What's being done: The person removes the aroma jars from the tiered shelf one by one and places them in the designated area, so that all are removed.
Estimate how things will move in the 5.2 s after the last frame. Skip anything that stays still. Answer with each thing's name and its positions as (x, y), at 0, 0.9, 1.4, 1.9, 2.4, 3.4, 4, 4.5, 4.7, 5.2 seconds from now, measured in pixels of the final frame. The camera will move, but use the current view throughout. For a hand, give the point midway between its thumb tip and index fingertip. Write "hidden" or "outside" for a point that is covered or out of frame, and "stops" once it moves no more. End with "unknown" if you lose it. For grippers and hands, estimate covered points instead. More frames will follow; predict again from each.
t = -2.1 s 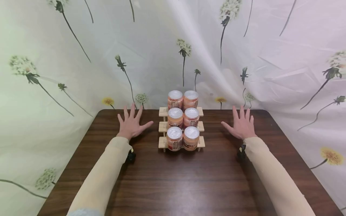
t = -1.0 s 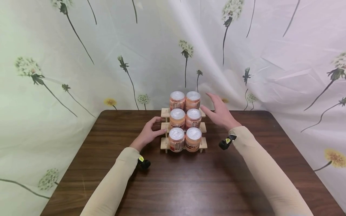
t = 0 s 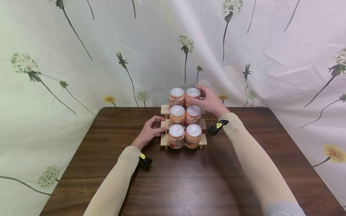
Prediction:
orange aroma jar with white lid: (193, 97) (196, 98) (206, 99) (216, 101) (217, 108) (213, 119) stops
right hand: (184, 94) (187, 94) (198, 94) (208, 95) (209, 102) (205, 115) (205, 116) (205, 109) (205, 103) (191, 91)

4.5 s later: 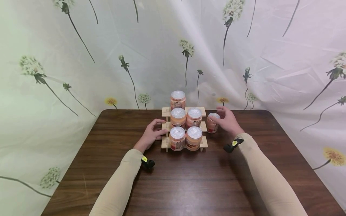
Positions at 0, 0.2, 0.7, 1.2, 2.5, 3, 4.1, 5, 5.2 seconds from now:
orange aroma jar with white lid: (178, 100) (178, 100) (178, 100) (178, 100) (178, 100) (180, 99) (205, 97) (223, 104) (226, 106)
right hand: (206, 112) (206, 105) (192, 94) (176, 96) (168, 97) (170, 96) (195, 91) (213, 97) (217, 99)

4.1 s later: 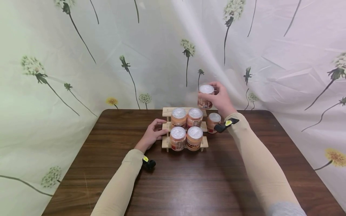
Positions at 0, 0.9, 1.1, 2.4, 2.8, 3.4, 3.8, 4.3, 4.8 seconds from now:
orange aroma jar with white lid: (205, 97) (223, 104) (227, 106) (228, 120) stops
right hand: (196, 91) (214, 97) (217, 99) (220, 114) (220, 117) (220, 117) (220, 108) (198, 110) (186, 114)

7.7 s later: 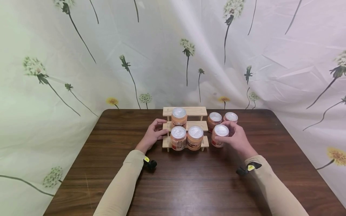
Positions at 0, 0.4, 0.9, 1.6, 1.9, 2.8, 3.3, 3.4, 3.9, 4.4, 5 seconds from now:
orange aroma jar with white lid: (179, 117) (179, 117) (179, 117) (179, 117) (179, 117) (179, 117) (179, 117) (179, 116) (181, 116) (188, 112) (201, 110)
right hand: (210, 131) (209, 133) (209, 131) (212, 124) (209, 116) (170, 114) (169, 114) (169, 114) (171, 114) (178, 106) (191, 105)

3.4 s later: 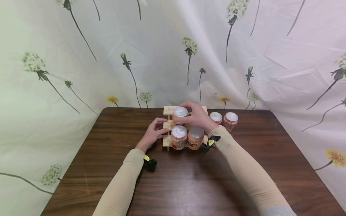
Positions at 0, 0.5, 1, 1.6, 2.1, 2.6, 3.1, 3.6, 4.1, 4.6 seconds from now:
orange aroma jar with white lid: (180, 116) (182, 116) (189, 111) (202, 110) (218, 112) (231, 116) (238, 122) (240, 127) (238, 132) (234, 135)
right hand: (170, 114) (173, 113) (179, 106) (193, 104) (209, 106) (222, 110) (230, 116) (232, 121) (230, 126) (227, 129)

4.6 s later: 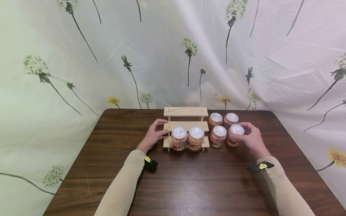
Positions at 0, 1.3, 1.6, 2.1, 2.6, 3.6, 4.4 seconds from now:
orange aroma jar with white lid: (196, 139) (196, 139) (196, 139) (196, 139) (196, 139) (196, 139) (204, 139)
right hand: (227, 130) (226, 131) (227, 130) (224, 120) (192, 129) (187, 134) (195, 133)

